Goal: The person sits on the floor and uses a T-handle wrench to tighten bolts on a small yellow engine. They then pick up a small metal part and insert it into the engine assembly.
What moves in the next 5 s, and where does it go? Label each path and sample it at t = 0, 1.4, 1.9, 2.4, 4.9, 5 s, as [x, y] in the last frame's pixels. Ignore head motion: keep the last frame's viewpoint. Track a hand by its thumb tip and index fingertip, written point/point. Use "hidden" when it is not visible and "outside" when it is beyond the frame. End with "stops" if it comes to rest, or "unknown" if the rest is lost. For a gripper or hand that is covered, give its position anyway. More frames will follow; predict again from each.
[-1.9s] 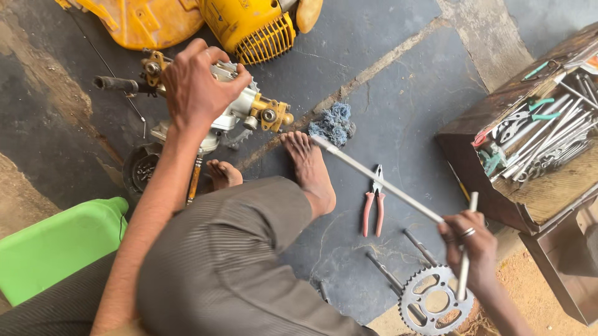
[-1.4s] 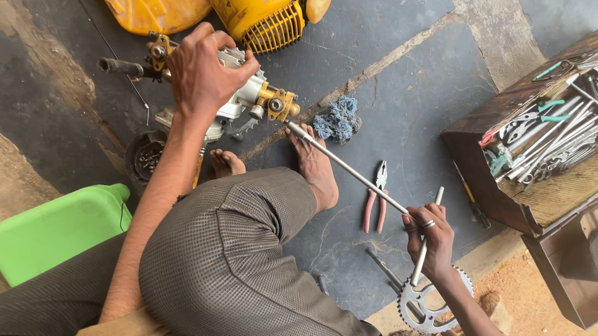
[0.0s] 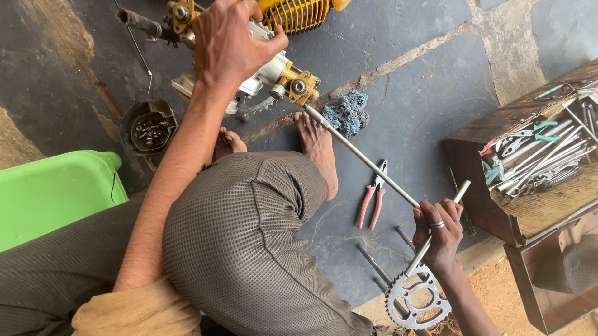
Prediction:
steel T-handle socket wrench: [372, 165] [372, 153] [367, 163] [360, 169] [354, 171] [355, 170]
right hand: [418, 205]/[419, 204] [433, 174]/[420, 193] [408, 185]/[412, 206] [396, 193]/[404, 208] [395, 201]/[393, 212] [392, 200]/[394, 214]

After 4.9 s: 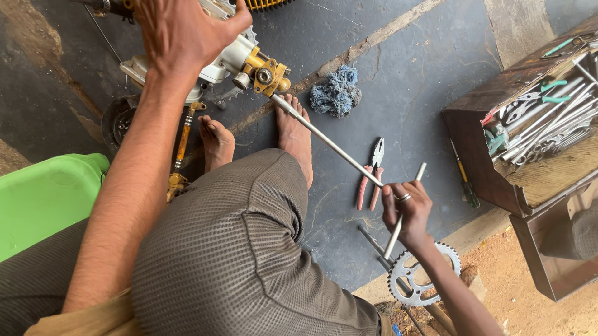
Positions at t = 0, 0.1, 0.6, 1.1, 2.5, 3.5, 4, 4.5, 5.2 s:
steel T-handle socket wrench: [343, 155] [343, 154] [343, 154] [346, 152] [363, 120] [375, 195] [362, 203] [342, 173] [337, 167]
left hand: [239, 13]/outside [244, 21]/outside [240, 28]/[207, 0] [237, 29]/[211, 9] [227, 21]/outside [150, 41]/[153, 60] [317, 210]/[331, 188] [371, 202]/[376, 196] [356, 193]/[364, 190]
right hand: [387, 184]/[386, 195] [384, 184]/[388, 198] [395, 176]/[392, 198] [396, 174]/[394, 195] [429, 205]/[418, 208] [412, 239]/[397, 250] [400, 231]/[388, 241] [399, 215]/[387, 222] [395, 204]/[387, 212]

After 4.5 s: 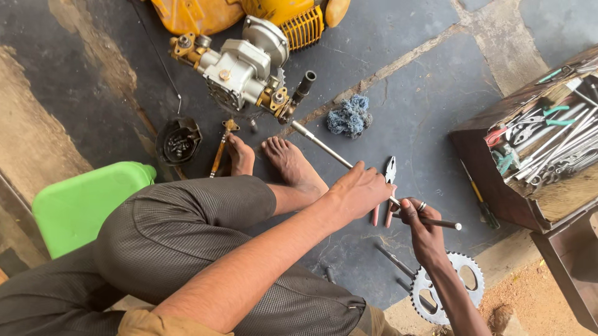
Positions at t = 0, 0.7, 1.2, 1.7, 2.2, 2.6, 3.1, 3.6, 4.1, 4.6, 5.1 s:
left hand: [379, 192]/[383, 187] [365, 185]/[372, 183] [375, 185]/[382, 184] [372, 191]/[375, 190] [378, 192]/[372, 187] [370, 195]/[370, 187] [362, 187]/[359, 184] [360, 177]/[360, 177] [352, 176]/[352, 175] [344, 180]/[347, 177] [345, 174]/[347, 174]
right hand: [404, 203]/[395, 213] [399, 193]/[394, 203] [399, 186]/[387, 191] [404, 212]/[412, 197] [414, 215]/[427, 193] [405, 208]/[399, 224] [404, 216]/[427, 195] [416, 212]/[409, 227] [399, 217]/[424, 195] [401, 212]/[400, 225] [398, 216]/[405, 203]

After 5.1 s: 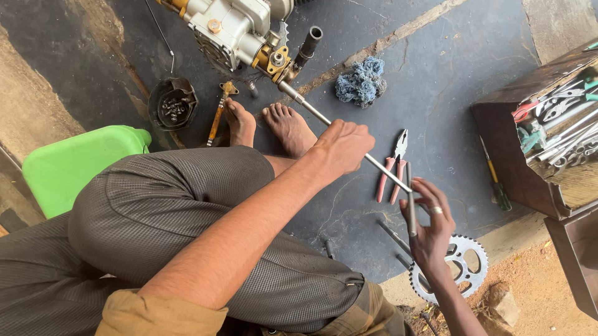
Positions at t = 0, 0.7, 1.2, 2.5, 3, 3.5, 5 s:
steel T-handle socket wrench: [348, 139] [346, 139] [362, 151] [365, 129] [359, 128] stops
left hand: [351, 151]/[353, 150] [350, 151]/[352, 148] [362, 160]/[363, 159] [368, 133]/[367, 131] [385, 152]/[382, 153] [382, 154]/[378, 153] [360, 140]/[362, 143]
right hand: [407, 202]/[417, 187] [397, 203]/[420, 176] [416, 204]/[414, 198] [425, 182]/[419, 175] [415, 196]/[430, 169] [414, 194]/[428, 178] [422, 181]/[410, 188]

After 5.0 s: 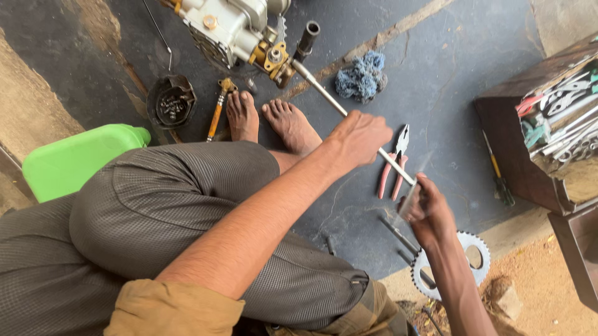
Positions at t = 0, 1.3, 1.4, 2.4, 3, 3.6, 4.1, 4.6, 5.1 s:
steel T-handle socket wrench: [357, 124] [366, 118] [364, 119] [361, 120] [359, 120] [350, 122] [354, 122] [354, 117] [365, 115]
left hand: [360, 137]/[362, 140] [377, 127]/[378, 128] [373, 130]/[374, 131] [369, 133]/[370, 130] [359, 131]/[359, 134] [358, 136]/[361, 133] [356, 133]/[356, 134] [358, 134]/[360, 127] outside
right hand: [423, 178]/[410, 186] [427, 177]/[427, 186] [421, 187]/[438, 179] [424, 184]/[435, 173] [418, 183]/[429, 176] [405, 186]/[410, 171] [420, 174]/[407, 180] [394, 161]/[400, 160] [421, 124]/[416, 154]

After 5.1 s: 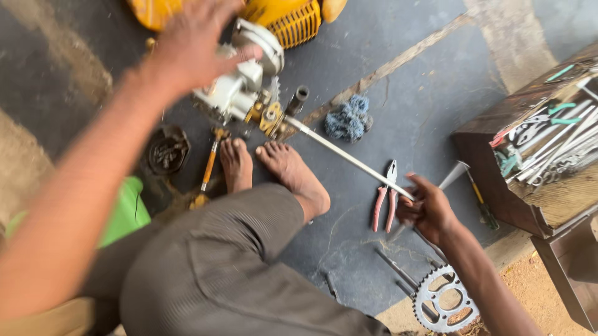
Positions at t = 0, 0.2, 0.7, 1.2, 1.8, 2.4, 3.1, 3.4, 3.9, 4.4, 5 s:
steel T-handle socket wrench: [360, 164] [362, 162] [366, 159] [370, 163] [355, 157] [363, 154] [361, 154] [365, 148] [368, 147] [370, 148] [362, 145]
silver and brass engine pump assembly: [235, 84] [231, 83] [228, 83] [227, 87] [227, 85] stops
left hand: [273, 57]/outside [266, 57]/[245, 16] [262, 52]/[236, 18] [267, 53]/[238, 15] [262, 53]/[234, 22] [263, 51]/[236, 22] [260, 50]/[235, 22] [260, 50]/[232, 19] [260, 52]/[228, 15] stops
right hand: [412, 172]/[410, 201] [421, 172]/[414, 183] [443, 204]/[443, 188] [433, 214]/[442, 187] [405, 177]/[403, 198] [430, 191]/[430, 176] [420, 171]/[419, 190] [422, 163]/[430, 173] [433, 166]/[437, 157] [413, 183]/[429, 163] [423, 149]/[421, 168]

